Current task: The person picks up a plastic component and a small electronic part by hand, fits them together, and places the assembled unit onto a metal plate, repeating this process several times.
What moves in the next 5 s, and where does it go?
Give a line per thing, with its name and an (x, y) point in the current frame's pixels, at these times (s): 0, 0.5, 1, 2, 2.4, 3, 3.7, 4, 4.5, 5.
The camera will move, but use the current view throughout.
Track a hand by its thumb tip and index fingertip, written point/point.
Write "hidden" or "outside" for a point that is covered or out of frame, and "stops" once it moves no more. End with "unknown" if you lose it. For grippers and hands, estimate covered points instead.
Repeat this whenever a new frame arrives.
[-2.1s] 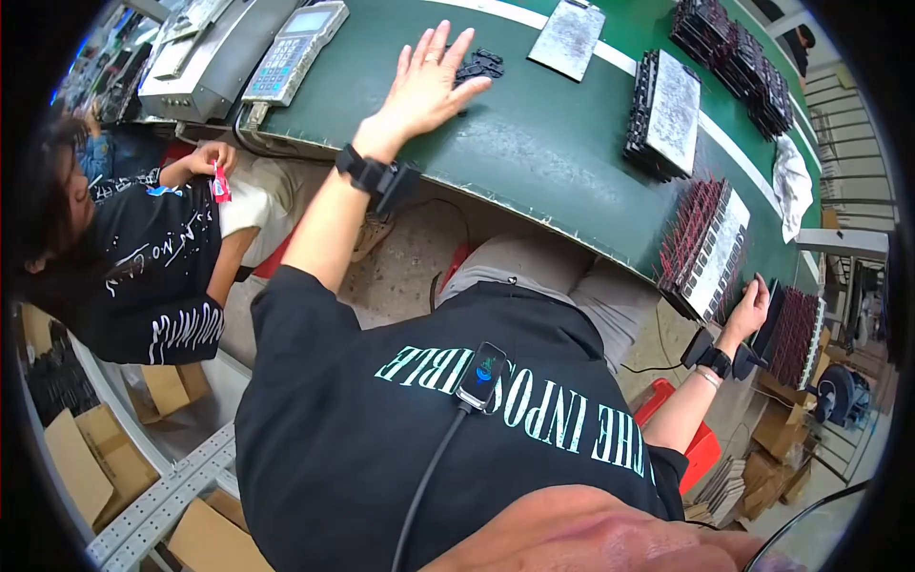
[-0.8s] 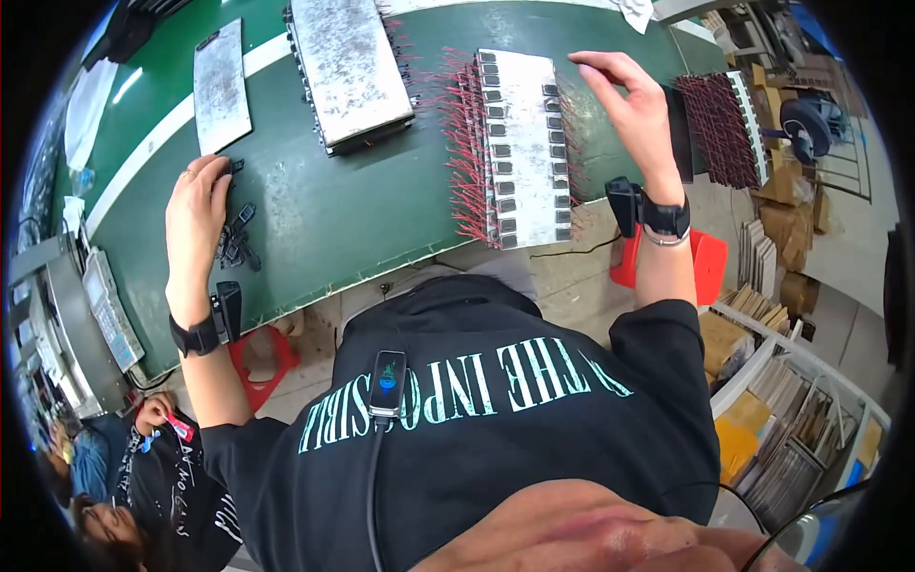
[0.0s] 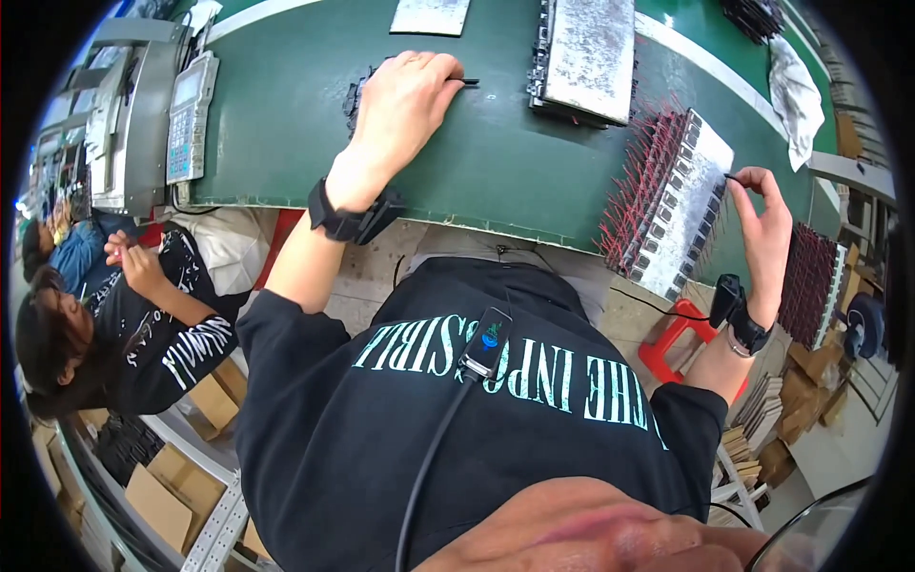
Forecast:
black plastic housing: (466, 82) (630, 159) (628, 150) (623, 152) (623, 154) (621, 161) outside outside stops
black plastic housing: hidden hidden hidden hidden hidden hidden hidden hidden (408, 73) (506, 94)
small speaker with red wires: (731, 177) (650, 165) (638, 152) (630, 154) (628, 157) (624, 162) outside stops
small speaker with red wires: (747, 202) (747, 202) (747, 202) (747, 202) (747, 202) (747, 202) (747, 202) (725, 195) (753, 202) (624, 225)
left hand: (459, 84)/(456, 72) (628, 159)/(643, 144) (622, 161)/(636, 134) (619, 162)/(633, 136) (616, 164)/(633, 137) (614, 169)/(620, 154) outside outside (414, 100)/(413, 85) (643, 139)/(649, 120)
right hand: (737, 188)/(740, 178) (660, 174)/(661, 155) (656, 165)/(659, 154) (644, 159)/(637, 147) (642, 159)/(633, 149) (624, 178)/(632, 161) (714, 209)/(715, 191) (717, 198)/(720, 184) (760, 198)/(759, 189) (669, 217)/(663, 192)

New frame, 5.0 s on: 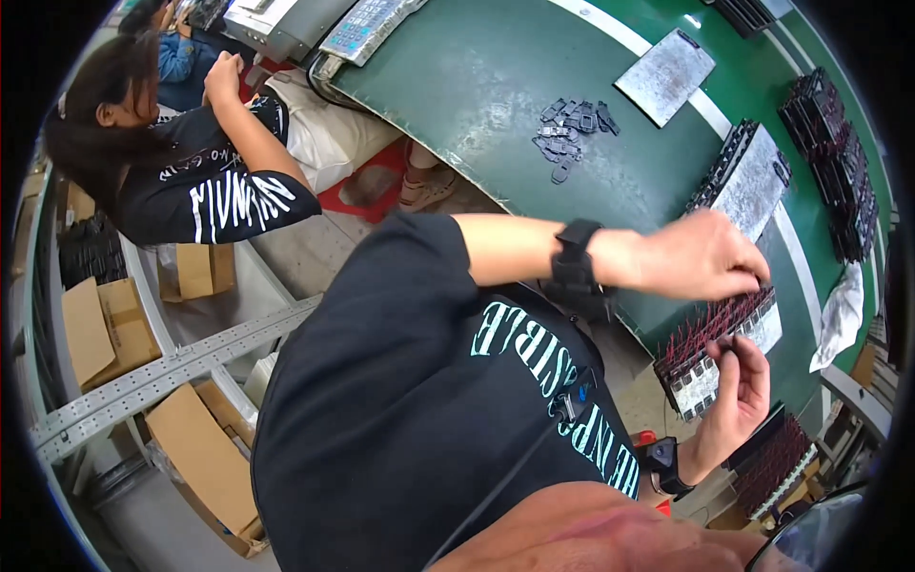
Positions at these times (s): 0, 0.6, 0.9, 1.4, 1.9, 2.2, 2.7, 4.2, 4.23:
black plastic housing: (667, 189) (733, 300) (731, 311) (741, 325) (729, 317) (727, 316) (725, 319) (783, 195) (783, 195)
small speaker with red wires: (726, 343) (736, 308) (736, 317) (744, 328) (732, 320) (730, 318) (728, 322) (787, 200) (787, 200)
left hand: (748, 292)/(757, 282) (739, 303)/(744, 304) (736, 309)/(739, 307) (736, 323)/(741, 321) (733, 314)/(737, 314) (730, 313)/(735, 312) (727, 318)/(731, 316) (739, 126)/(728, 113) (716, 122)/(705, 110)
right hand: (730, 356)/(735, 336) (739, 329)/(747, 317) (736, 331)/(743, 321) (740, 338)/(745, 329) (734, 332)/(739, 323) (733, 329)/(737, 321) (729, 332)/(737, 329) (746, 372)/(753, 368) (746, 374)/(752, 370)

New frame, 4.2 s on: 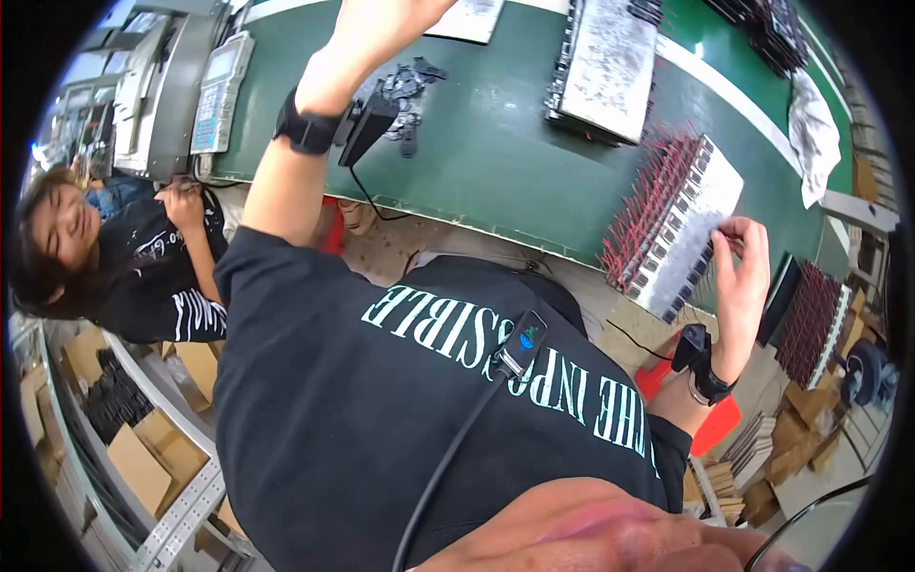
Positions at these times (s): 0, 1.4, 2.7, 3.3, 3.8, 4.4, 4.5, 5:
black plastic housing: hidden (673, 208) (663, 224) (664, 229) (652, 211) (625, 25) (627, 17) (633, 23)
small speaker with red wires: (718, 235) (688, 207) (668, 229) (669, 233) (656, 214) (634, 29) (635, 20) (638, 22)
left hand: outside (660, 217)/(658, 198) (653, 232)/(669, 207) (653, 236)/(669, 210) (639, 215)/(653, 200) (611, 17)/(603, 10) (613, 11)/(599, 4) outside
right hand: (716, 235)/(721, 228) (691, 214)/(686, 199) (677, 236)/(681, 223) (680, 239)/(677, 221) (656, 221)/(664, 203) (707, 258)/(712, 236) stops

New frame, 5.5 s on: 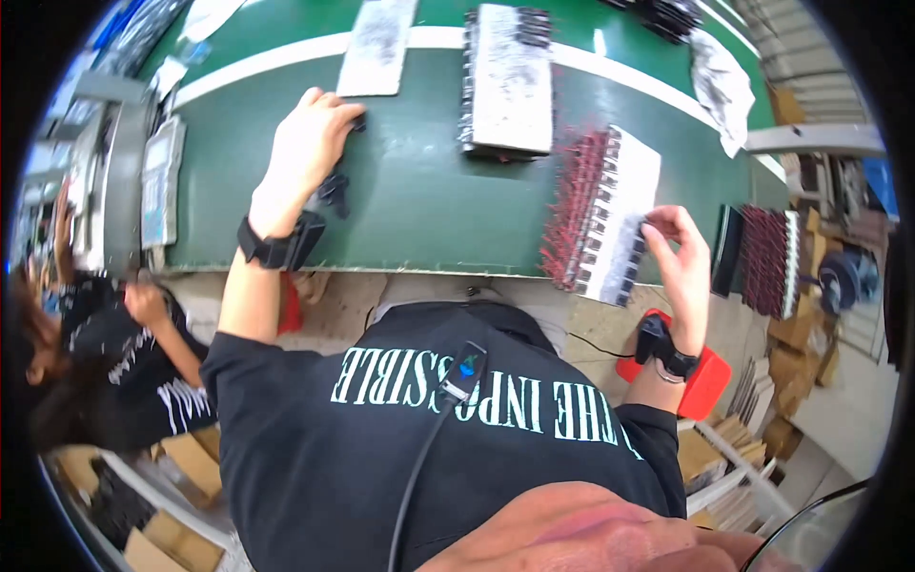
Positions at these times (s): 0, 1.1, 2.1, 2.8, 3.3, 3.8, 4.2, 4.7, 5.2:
black plastic housing: (357, 123) (581, 177) (582, 178) (582, 181) (579, 224) (572, 193) (529, 81) (532, 52) (532, 52)
small speaker with red wires: (645, 223) (588, 180) (585, 179) (584, 181) (580, 225) (575, 194) (535, 85) (541, 55) (541, 55)
small speaker with red wires: hidden hidden hidden hidden hidden hidden (642, 227) (649, 231) (692, 223)
left hand: (353, 119)/(358, 111) (571, 173)/(575, 169) (574, 179)/(572, 174) (572, 185)/(572, 180) (567, 218)/(565, 214) (566, 193)/(562, 186) (523, 80)/(515, 79) (505, 26)/(488, 22) (343, 152)/(332, 140)
right hand: (652, 230)/(654, 218) (599, 191)/(600, 176) (598, 186)/(593, 173) (594, 185)/(596, 174) (588, 226)/(583, 204) (577, 208)/(576, 183) (642, 211)/(647, 187) (652, 236)/(652, 223) (689, 228)/(692, 222)

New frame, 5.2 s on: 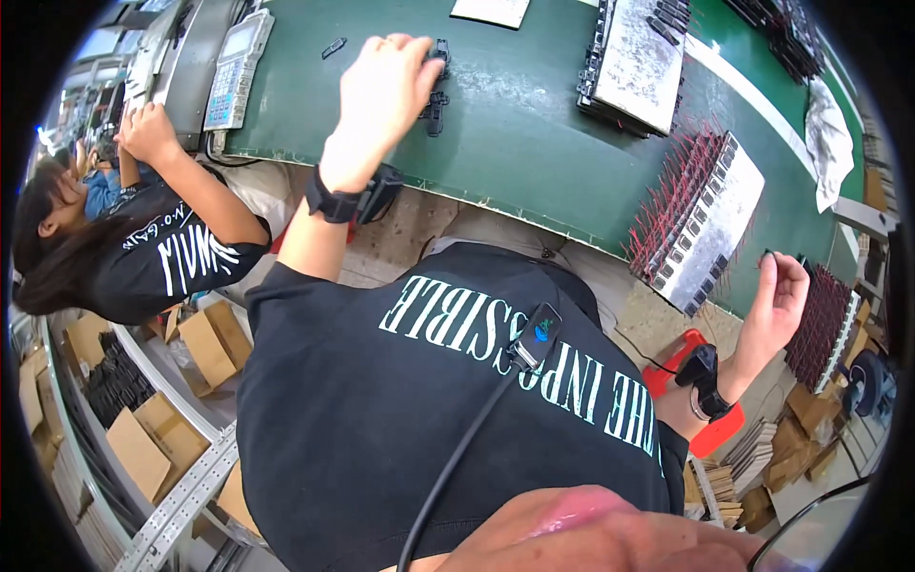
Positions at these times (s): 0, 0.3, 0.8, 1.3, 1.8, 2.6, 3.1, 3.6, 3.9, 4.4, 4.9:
black plastic housing: hidden (497, 87) (545, 100) (664, 188) (658, 178) (665, 193) (669, 197) (658, 81) (649, 48) (662, 39) (668, 42)
small speaker with red wires: (768, 256) (757, 248) (724, 241) (675, 195) (664, 181) (670, 196) (675, 200) (671, 90) (667, 56) (681, 48) (694, 56)
left hand: (440, 70)/(430, 55) (487, 95)/(486, 75) (532, 110)/(538, 94) (656, 197)/(673, 175) (643, 183)/(662, 162) (652, 195)/(668, 176) (657, 200)/(669, 187) (649, 86)/(650, 75) (639, 38)/(637, 19) (657, 41)/(655, 22) outside
right hand: (763, 259)/(768, 254) (761, 258)/(768, 249) (731, 254)/(733, 238) (680, 211)/(680, 195) (675, 194)/(676, 181) (680, 204)/(680, 189) (675, 204)/(680, 193) (721, 254)/(736, 224) (713, 285)/(720, 264) (718, 271)/(725, 261) (719, 268)/(727, 258)

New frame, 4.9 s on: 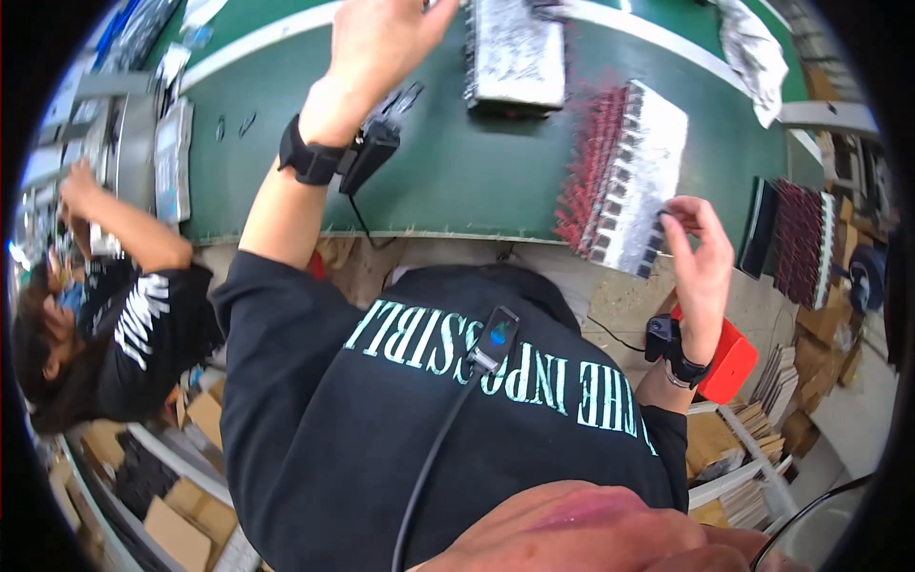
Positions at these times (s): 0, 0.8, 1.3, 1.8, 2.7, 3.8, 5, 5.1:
black plastic housing: hidden (558, 159) (569, 152) (573, 165) (590, 127) (541, 25) hidden hidden
black plastic housing: (386, 126) (386, 126) (386, 126) (386, 126) (386, 126) (386, 126) (559, 133) (571, 135)
small speaker with red wires: (665, 214) (598, 173) (590, 155) (578, 166) (598, 131) (551, 26) hidden hidden
small speaker with red wires: hidden hidden hidden hidden hidden (663, 217) (563, 189) (562, 175)
left hand: outside (533, 155)/(537, 135) (560, 165)/(574, 137) (562, 172)/(580, 149) (563, 128)/(565, 114) (359, 80)/(349, 71) (538, 124)/(550, 104) (557, 130)/(569, 111)
right hand: (670, 221)/(675, 209) (613, 195)/(607, 174) (608, 167)/(608, 151) (595, 177)/(593, 165) (625, 189)/(631, 153) (669, 226)/(669, 210) (584, 207)/(571, 181) (576, 199)/(563, 174)

